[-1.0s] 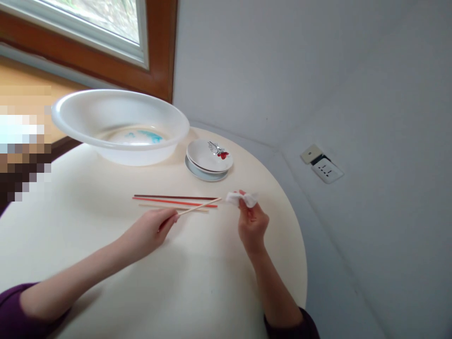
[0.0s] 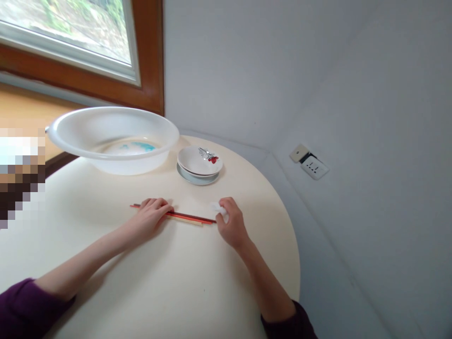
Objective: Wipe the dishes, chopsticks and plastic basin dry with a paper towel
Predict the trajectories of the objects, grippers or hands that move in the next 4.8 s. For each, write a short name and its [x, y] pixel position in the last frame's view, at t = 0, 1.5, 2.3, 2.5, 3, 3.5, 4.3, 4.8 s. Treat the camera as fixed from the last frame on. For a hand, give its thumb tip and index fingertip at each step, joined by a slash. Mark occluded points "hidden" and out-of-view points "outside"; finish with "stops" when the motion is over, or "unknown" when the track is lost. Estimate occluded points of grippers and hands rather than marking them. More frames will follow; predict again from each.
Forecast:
white paper towel: [221, 210] [244, 199] [269, 222] [274, 220] [262, 235] [255, 234] [263, 239] [263, 239]
bunch of red, brown and pale chopsticks: [178, 216] [236, 202] stops
left hand: [168, 215]/[174, 214] [164, 212]/[175, 203] [166, 213]/[172, 201] [167, 213]/[172, 201] [167, 211]/[172, 200] [163, 213]/[170, 199] [137, 269]/[156, 235] [137, 265]/[157, 234]
right hand: [222, 214]/[216, 210] [244, 200]/[236, 197] [263, 225]/[262, 221] [264, 217]/[269, 219] [265, 219]/[262, 216] [253, 243]/[256, 225] [183, 274]/[181, 241] [181, 275]/[180, 241]

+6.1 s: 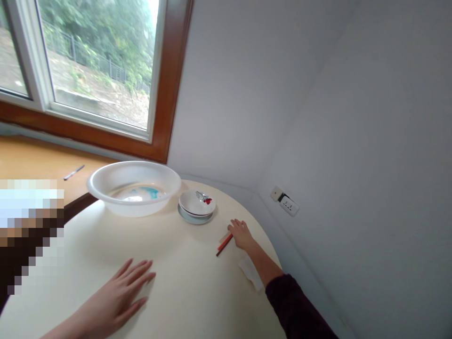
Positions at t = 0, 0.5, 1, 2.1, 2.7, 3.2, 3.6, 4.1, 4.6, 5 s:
bunch of red, brown and pale chopsticks: [227, 241] [228, 239] [227, 238] [204, 245] [177, 218] [166, 222] [162, 222] [166, 220] [165, 210] [195, 186]
stacked white dishes with red pattern: [197, 203] [197, 203] [197, 203] [197, 203] [197, 203] [197, 203] [198, 203] [199, 202] [230, 204] [234, 219]
left hand: [140, 303]/[158, 274] [141, 300]/[159, 272] [140, 302]/[157, 274] [170, 264]/[171, 245] [177, 231]/[171, 243] [172, 229]/[163, 244] [170, 231]/[163, 245] [172, 235]/[163, 247] [172, 232]/[167, 242] [195, 209]/[192, 210]
right hand: [236, 234]/[228, 229] [232, 235]/[230, 234] [233, 237]/[227, 236] [203, 247]/[199, 247] [201, 228]/[193, 222] [197, 218]/[196, 208] [195, 218]/[196, 217] [197, 216]/[198, 217] [228, 219]/[228, 220] [235, 235]/[235, 236]

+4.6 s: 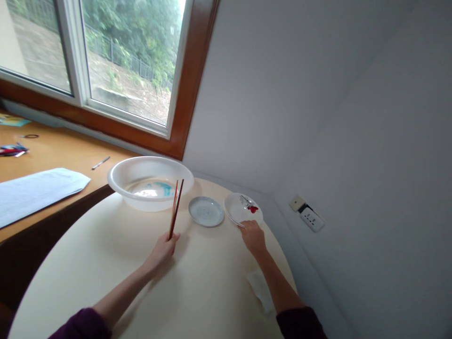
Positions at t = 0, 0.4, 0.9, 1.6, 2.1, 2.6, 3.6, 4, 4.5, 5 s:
bunch of red, brown and pale chopsticks: [175, 210] [212, 187] [216, 194] [221, 201] [214, 208] stops
stacked white dishes with red pattern: [243, 209] [246, 226] [247, 227] [249, 228] [249, 229] [247, 228] [250, 225] stops
left hand: [180, 233]/[175, 242] [205, 210]/[202, 210] unknown
right hand: [240, 225]/[240, 226] [246, 243]/[245, 244] [245, 247]/[243, 245] [246, 247]/[243, 246] [248, 248]/[245, 238] [251, 255]/[252, 244] [245, 251]/[242, 244] [201, 295]/[202, 262] unknown

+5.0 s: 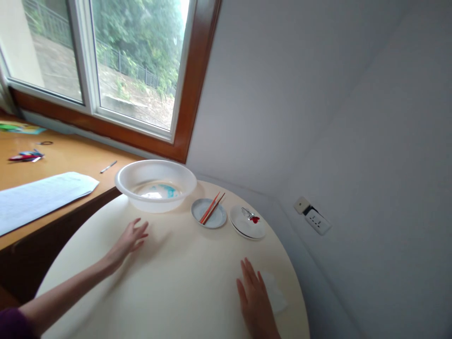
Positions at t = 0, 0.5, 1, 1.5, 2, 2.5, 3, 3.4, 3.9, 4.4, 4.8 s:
white paper towel: [275, 293] [260, 290] [315, 255] [169, 283] [174, 296] [182, 242] [227, 252] [191, 237] [193, 257] [239, 199] [185, 253]
translucent white plastic basin: [156, 185] [155, 185] [146, 212] [175, 266] [195, 283] [203, 286] [194, 259] [217, 268] [213, 246] [212, 257] [220, 255]
left hand: [147, 220]/[141, 216] [144, 196]/[135, 195] [101, 218]/[111, 206] [118, 257]/[132, 236] [135, 290]/[159, 264] [135, 314]/[166, 277] [129, 291]/[144, 262] [154, 302]/[165, 272] [154, 289]/[161, 271] [154, 290]/[161, 266] [163, 289]/[170, 266]
right hand: [238, 281]/[239, 262] [261, 304]/[261, 292] [311, 265]/[310, 264] [206, 307]/[197, 278] outside/[178, 325] [184, 236]/[175, 237] [222, 260]/[217, 265] [201, 225]/[196, 219] [200, 255]/[191, 253] [238, 206]/[231, 204] [189, 273]/[178, 278]

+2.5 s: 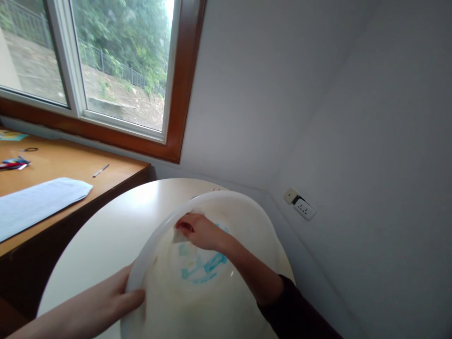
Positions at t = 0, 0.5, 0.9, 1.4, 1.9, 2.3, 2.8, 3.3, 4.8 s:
white paper towel: [181, 234] [223, 241] [189, 228] [192, 247] [231, 192] [184, 245] [237, 208] [188, 212] [233, 179]
translucent white plastic basin: [203, 266] [193, 246] [214, 250] [210, 232] [209, 241] [216, 240] [207, 234] [220, 239] [210, 235]
left hand: [144, 294]/[169, 265] [136, 278]/[147, 255] [160, 282]/[168, 261] [159, 272]/[163, 259] [159, 274]/[163, 256] [167, 274]/[171, 256] [157, 264]/[163, 261] [172, 270]/[178, 256] [161, 261]/[167, 245]
right hand: [183, 229]/[174, 230] [219, 248]/[214, 254] [197, 217]/[192, 212] [198, 245]/[190, 244] [231, 198]/[224, 198] [189, 262]/[179, 266] [239, 215]/[234, 211] [178, 227]/[177, 222] [241, 187]/[237, 182]

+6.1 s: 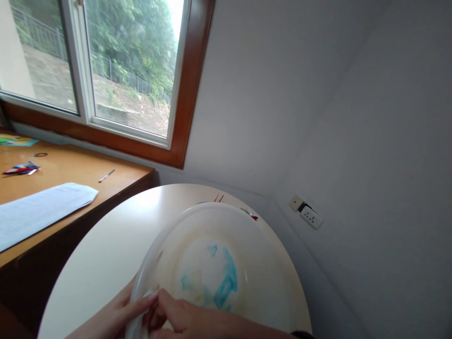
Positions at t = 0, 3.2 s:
white paper towel: [147, 309] outside
right hand: outside/[143, 329] outside

